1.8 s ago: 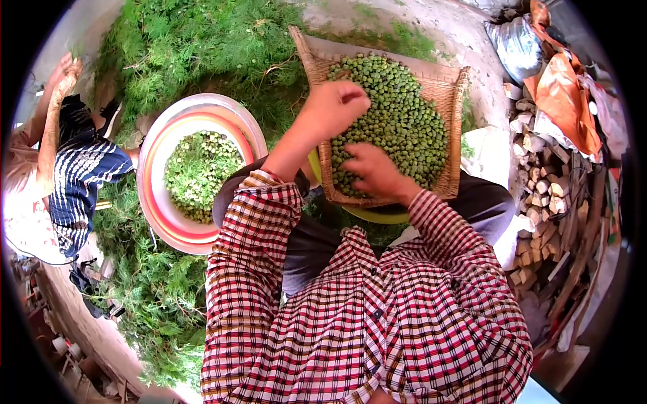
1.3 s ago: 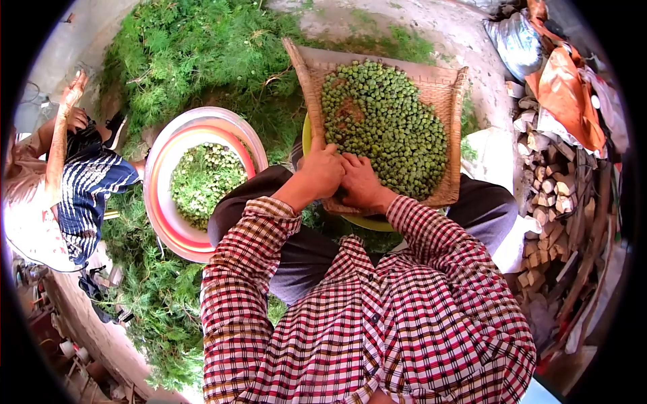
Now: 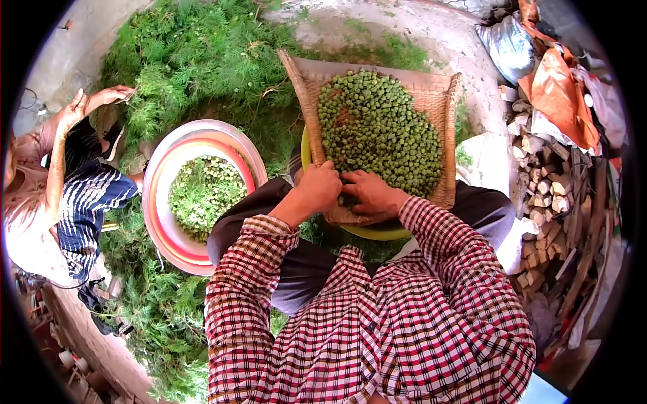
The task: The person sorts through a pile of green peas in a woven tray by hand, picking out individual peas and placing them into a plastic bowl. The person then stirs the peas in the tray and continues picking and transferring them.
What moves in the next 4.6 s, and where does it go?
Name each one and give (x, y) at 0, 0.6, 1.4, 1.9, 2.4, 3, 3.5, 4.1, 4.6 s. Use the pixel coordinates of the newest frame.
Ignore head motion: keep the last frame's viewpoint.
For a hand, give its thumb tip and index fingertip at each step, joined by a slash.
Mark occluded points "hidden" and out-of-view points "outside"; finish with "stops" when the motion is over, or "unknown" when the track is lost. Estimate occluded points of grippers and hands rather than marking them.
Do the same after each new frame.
left hand: (331, 198)/(327, 193) (339, 213)/(330, 202) (336, 214)/(327, 202) (327, 189)/(325, 180) (327, 185)/(322, 175) (319, 156)/(310, 146) stops
right hand: (357, 207)/(344, 189) (353, 200)/(344, 186) (399, 144)/(394, 129) (371, 158)/(376, 134) (354, 198)/(346, 181) (362, 143)/(360, 139) (361, 144)/(362, 136) (366, 129)/(366, 133) (393, 216)/(394, 214)

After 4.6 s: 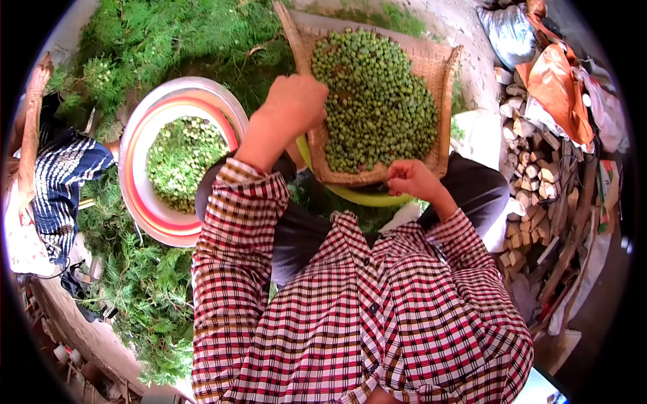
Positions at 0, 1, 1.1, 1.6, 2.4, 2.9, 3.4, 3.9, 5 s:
left hand: (316, 111)/(309, 103) (316, 109)/(310, 102) (315, 111)/(308, 103) (321, 115)/(320, 98) (383, 175)/(382, 171) (377, 89)/(375, 82) (343, 41)/(346, 45) (354, 53)/(355, 60) (358, 62)/(360, 69)
right hand: (390, 180)/(390, 179) (349, 151)/(352, 148) (351, 147)/(354, 146) (408, 175)/(409, 176) (400, 172)/(400, 173) (409, 162)/(413, 149) (375, 125)/(397, 106) (347, 148)/(346, 128) (393, 114)/(395, 119)

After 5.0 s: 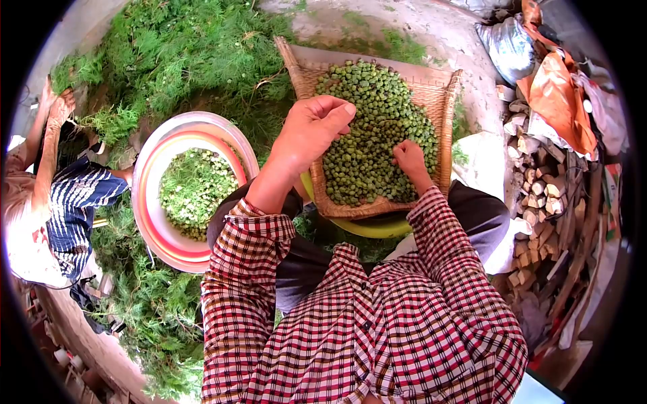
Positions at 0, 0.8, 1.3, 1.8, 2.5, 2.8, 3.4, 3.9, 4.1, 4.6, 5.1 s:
left hand: (351, 108)/(354, 113) (346, 110)/(350, 114) (349, 114)/(351, 119) (365, 138)/(363, 131) (368, 166)/(366, 164) (370, 140)/(366, 139) (363, 131)/(361, 133) (378, 171)/(376, 170) (374, 181)/(372, 179) (342, 100)/(344, 97) (333, 91)/(337, 94)
right hand: (394, 147)/(396, 151) (378, 138)/(384, 145) (373, 153)/(375, 152) (378, 151)/(380, 156) (408, 208)/(408, 208) (393, 180)/(394, 175) (379, 159)/(381, 156) (379, 171)/(377, 172) (395, 177)/(393, 177) (401, 150)/(404, 136) (367, 128)/(385, 109)

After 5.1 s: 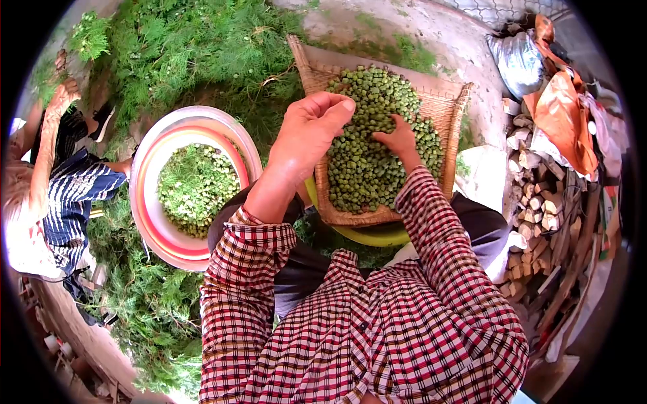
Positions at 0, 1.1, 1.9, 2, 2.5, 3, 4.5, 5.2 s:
left hand: (350, 103)/(354, 105) (360, 109)/(362, 114) (358, 116)/(363, 121) (358, 117)/(363, 122) (362, 120)/(366, 125) (359, 120)/(362, 125) (356, 117)/(361, 121) unknown
right hand: (374, 136)/(393, 117) (426, 148)/(428, 148) (409, 138)/(408, 139) (406, 138)/(408, 138) (411, 140)/(410, 136) (409, 142)/(411, 146) (384, 146)/(385, 142) (423, 143)/(424, 147)

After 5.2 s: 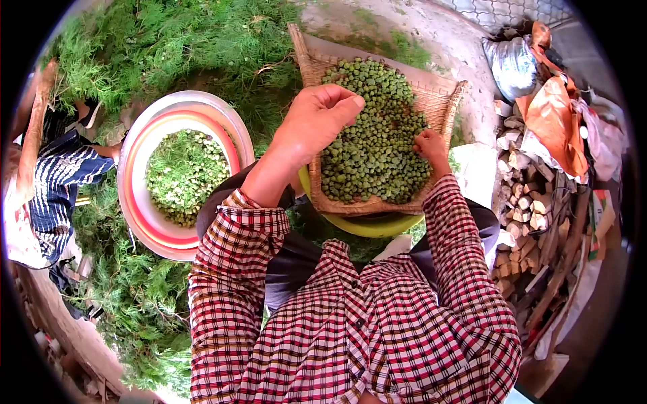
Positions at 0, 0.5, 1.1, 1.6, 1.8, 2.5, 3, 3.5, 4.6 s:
right hand: (416, 137)/(417, 141) (416, 132)/(416, 134) (407, 137)/(408, 140) (414, 134)/(413, 134) (412, 134)/(413, 137) (413, 137)/(412, 136) (401, 147)/(399, 152) (399, 196)/(398, 197) (409, 166)/(433, 153)

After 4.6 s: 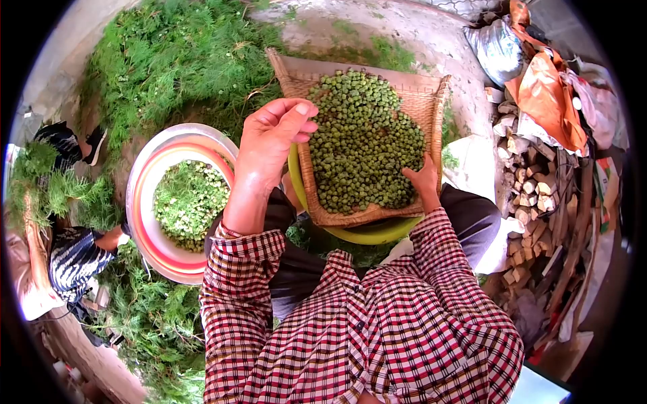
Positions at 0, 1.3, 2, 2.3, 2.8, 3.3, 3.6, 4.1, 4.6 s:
single green pea: hidden hidden hidden hidden (364, 148) (309, 121) (314, 127) (316, 122) (306, 121)
left hand: (304, 105)/(312, 105) (320, 109)/(326, 112) unknown
right hand: (403, 169)/(425, 153) (329, 172)/(337, 136) (379, 146)/(383, 139) (385, 145)/(385, 145) (375, 148)/(372, 147) (346, 126)/(345, 126) (339, 129)/(345, 127) (355, 114)/(352, 113) (329, 124)/(326, 125)

